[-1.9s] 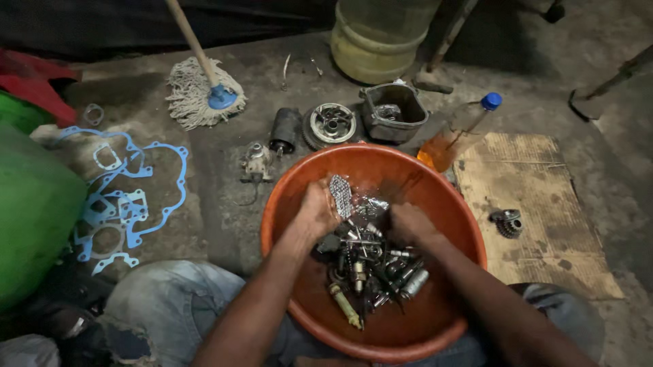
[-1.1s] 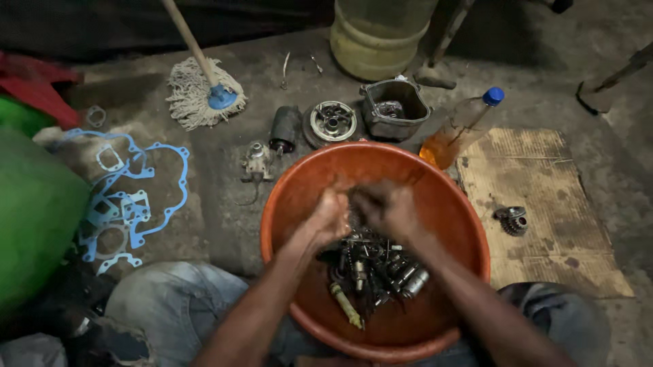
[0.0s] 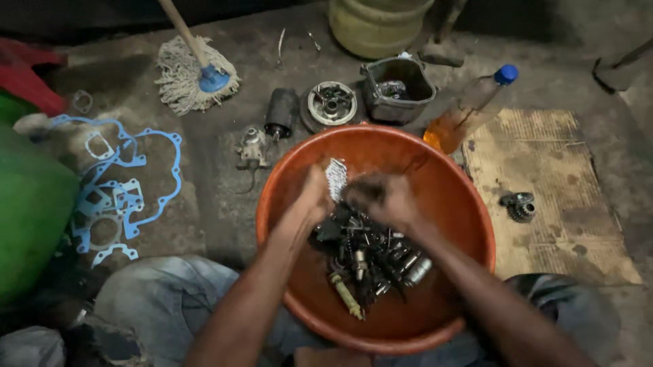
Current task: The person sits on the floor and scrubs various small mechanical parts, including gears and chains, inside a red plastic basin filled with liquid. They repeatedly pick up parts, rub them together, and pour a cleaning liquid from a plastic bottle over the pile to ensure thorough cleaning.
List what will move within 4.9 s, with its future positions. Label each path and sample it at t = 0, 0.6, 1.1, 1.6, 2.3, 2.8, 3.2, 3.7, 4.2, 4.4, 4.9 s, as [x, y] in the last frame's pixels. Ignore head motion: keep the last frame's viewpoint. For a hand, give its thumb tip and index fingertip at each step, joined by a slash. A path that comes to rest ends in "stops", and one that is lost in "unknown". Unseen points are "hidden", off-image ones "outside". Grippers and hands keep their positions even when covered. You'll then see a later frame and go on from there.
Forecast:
metal timing chain: [336, 178] [332, 184] [342, 185] [351, 197] [345, 197] [328, 186] [339, 191] [348, 194] [336, 192] [351, 200] [349, 199]
dark scrubbing pad: [363, 193] [385, 184] [350, 207] [367, 173] [361, 184] [388, 181] [365, 190] [361, 176] [354, 200] [364, 183] [363, 186]
left hand: [321, 154]/[341, 156] [324, 162]/[340, 170] [340, 175]/[355, 173] [348, 176]/[364, 176] [348, 172]/[357, 169] [318, 167]/[339, 168] [331, 168]/[348, 170] [334, 163]/[359, 172] [331, 169]/[345, 173] [338, 174]/[354, 176] [344, 171]/[360, 169]
right hand: [352, 197]/[347, 187] [382, 187]/[382, 180] [342, 209]/[338, 197] [363, 171]/[357, 167] [353, 184]/[346, 175] [388, 181]/[384, 172] [357, 193]/[355, 179] [356, 178]/[356, 167] [350, 203]/[348, 196] [360, 185]/[359, 171] [356, 184]/[354, 172]

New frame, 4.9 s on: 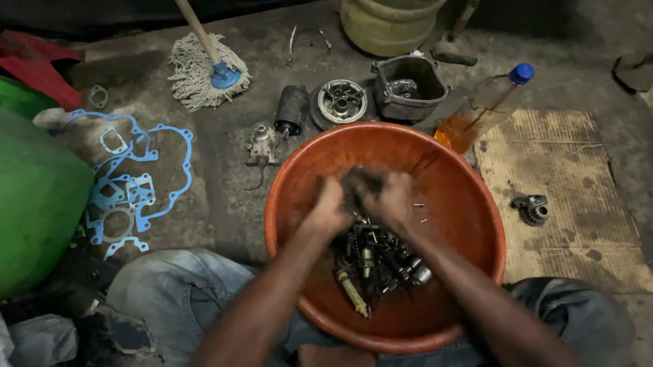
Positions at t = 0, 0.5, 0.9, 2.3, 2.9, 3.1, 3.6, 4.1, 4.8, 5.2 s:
metal timing chain: [349, 196] [344, 185] [330, 185] [351, 199] [351, 190] [350, 190] [347, 189] [342, 185] [342, 187] [337, 193]
dark scrubbing pad: [363, 183] [383, 162] [406, 170] hidden hidden hidden hidden hidden hidden hidden
clear plastic bottle with blue cap: [482, 109] [482, 109] [482, 109] [459, 125] [474, 117] [471, 116] [467, 120] [460, 124] [464, 121] [466, 116]
left hand: [345, 168]/[360, 166] [331, 172]/[352, 172] [320, 163]/[328, 174] [353, 180]/[365, 179] [346, 170]/[366, 172] [346, 171]/[364, 172] [341, 167]/[358, 175] [329, 160]/[343, 166] [337, 167]/[347, 174] [327, 165]/[344, 174]
right hand: [356, 181]/[354, 169] [376, 165]/[377, 155] [404, 169]/[401, 169] [420, 157]/[440, 121] [436, 144]/[453, 112] [448, 147]/[452, 119] [450, 144]/[449, 126] [430, 152]/[442, 129] [413, 156]/[438, 120] [414, 153]/[443, 117]

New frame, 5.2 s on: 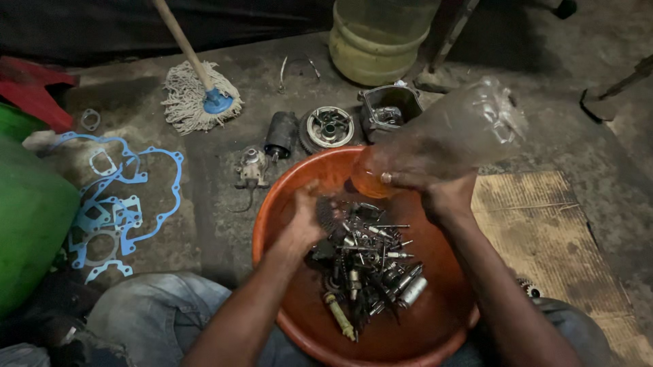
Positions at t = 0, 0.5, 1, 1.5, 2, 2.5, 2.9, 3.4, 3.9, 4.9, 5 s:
metal timing chain: [325, 213] [327, 209] [332, 201] [333, 206] [331, 206] [333, 205] [329, 206] [325, 202] [337, 204] [333, 202] [333, 201]
clear plastic bottle with blue cap: [440, 141] [440, 139] [425, 143] [430, 142] [432, 142] [430, 143] [430, 143] [431, 142] [434, 138] [444, 137] [449, 135]
left hand: [316, 186]/[332, 195] [328, 186]/[338, 186] [323, 184]/[336, 194] [324, 182]/[344, 184] [319, 181]/[341, 187] [324, 184]/[333, 188] [316, 176]/[338, 181] [314, 177]/[335, 182] [325, 183]/[342, 188] [329, 183]/[340, 182] [332, 182]/[344, 175]
right hand: [395, 174]/[421, 142] [402, 167]/[425, 144] [383, 183]/[401, 151] [390, 178]/[411, 144] [392, 176]/[410, 151] [387, 180]/[410, 151] [387, 182]/[408, 150] [382, 185]/[408, 149] [399, 167]/[417, 143] [403, 167]/[429, 138] [411, 163]/[432, 135]

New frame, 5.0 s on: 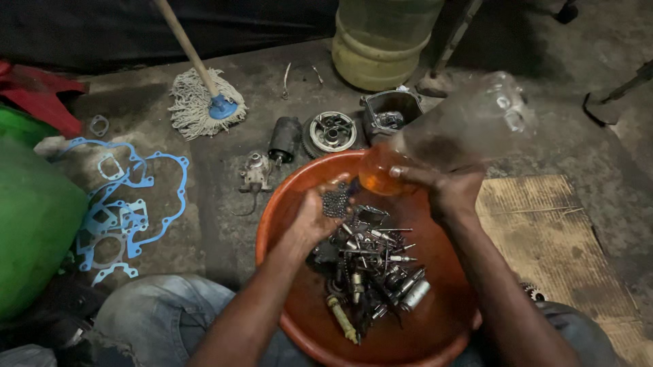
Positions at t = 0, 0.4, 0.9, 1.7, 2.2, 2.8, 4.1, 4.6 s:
metal timing chain: [335, 202] [332, 205] [335, 198] [344, 190] [352, 200] [358, 193] [364, 166] [351, 178]
clear plastic bottle with blue cap: [448, 136] [452, 135] [457, 136] [465, 137] [465, 139] [472, 136] [480, 147] [461, 147]
left hand: [335, 184]/[347, 176] [325, 183]/[335, 193] [333, 174]/[339, 187] [331, 177]/[341, 172] [337, 175]/[352, 188] [354, 173]/[359, 171] [360, 180]/[369, 161] [354, 192]/[352, 174]
right hand: [410, 163]/[431, 136] [417, 161]/[444, 131] [410, 169]/[435, 137] [417, 165]/[443, 136] [414, 167]/[435, 142] [424, 162]/[445, 137] [496, 128]/[465, 139] [482, 134]/[455, 141]

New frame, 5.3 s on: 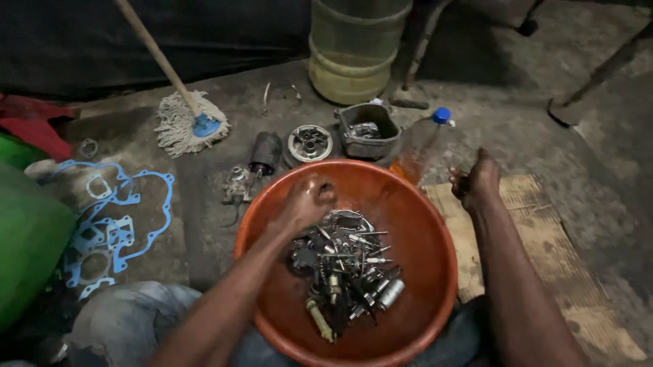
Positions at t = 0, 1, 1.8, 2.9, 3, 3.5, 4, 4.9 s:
metal timing chain: [325, 190] [480, 275] stops
dark scrubbing pad: hidden hidden [356, 202] [332, 207] [342, 194] [335, 195] [360, 220] [321, 221]
small metal gear: hidden hidden [316, 222] [319, 206] [324, 207] [325, 206] [317, 206] [314, 218]
left hand: [332, 198]/[333, 188] [378, 204]/[382, 201] [321, 234]/[311, 229] [316, 209]/[322, 195] [320, 207]/[326, 196] [320, 203]/[326, 195] [305, 201]/[320, 198] [312, 202]/[331, 202]
right hand: [480, 152]/[474, 159] [448, 205]/[453, 212] [360, 218]/[360, 212] [330, 204]/[330, 195] [337, 200]/[338, 193] [330, 203]/[332, 196] [358, 222]/[365, 222] [315, 227]/[316, 219]

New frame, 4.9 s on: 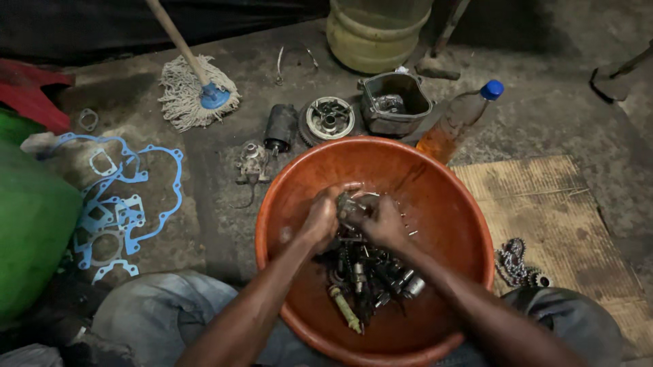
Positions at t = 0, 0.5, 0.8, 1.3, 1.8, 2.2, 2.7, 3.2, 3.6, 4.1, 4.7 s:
dark scrubbing pad: [352, 209] [360, 206] [353, 201] [355, 204] [379, 208] [354, 195] [353, 190] [375, 181] [372, 203] [346, 203] [344, 211]
left hand: [339, 187]/[359, 186] [341, 183]/[357, 181] [338, 187]/[357, 187] [342, 186]/[358, 184] [331, 182]/[349, 178] [338, 188]/[347, 187] [333, 188]/[345, 188] [336, 185]/[355, 181] [329, 181]/[341, 181] [327, 189]/[342, 187] [340, 196]/[351, 198]
right hand: [346, 216]/[345, 206] [355, 208]/[356, 188] [352, 210]/[352, 202] [349, 207]/[348, 212] [384, 210]/[392, 207] [349, 200]/[357, 191] [350, 199]/[360, 187] [372, 187]/[382, 176] [370, 207]/[379, 197] [348, 210]/[350, 197] [348, 218]/[348, 205]

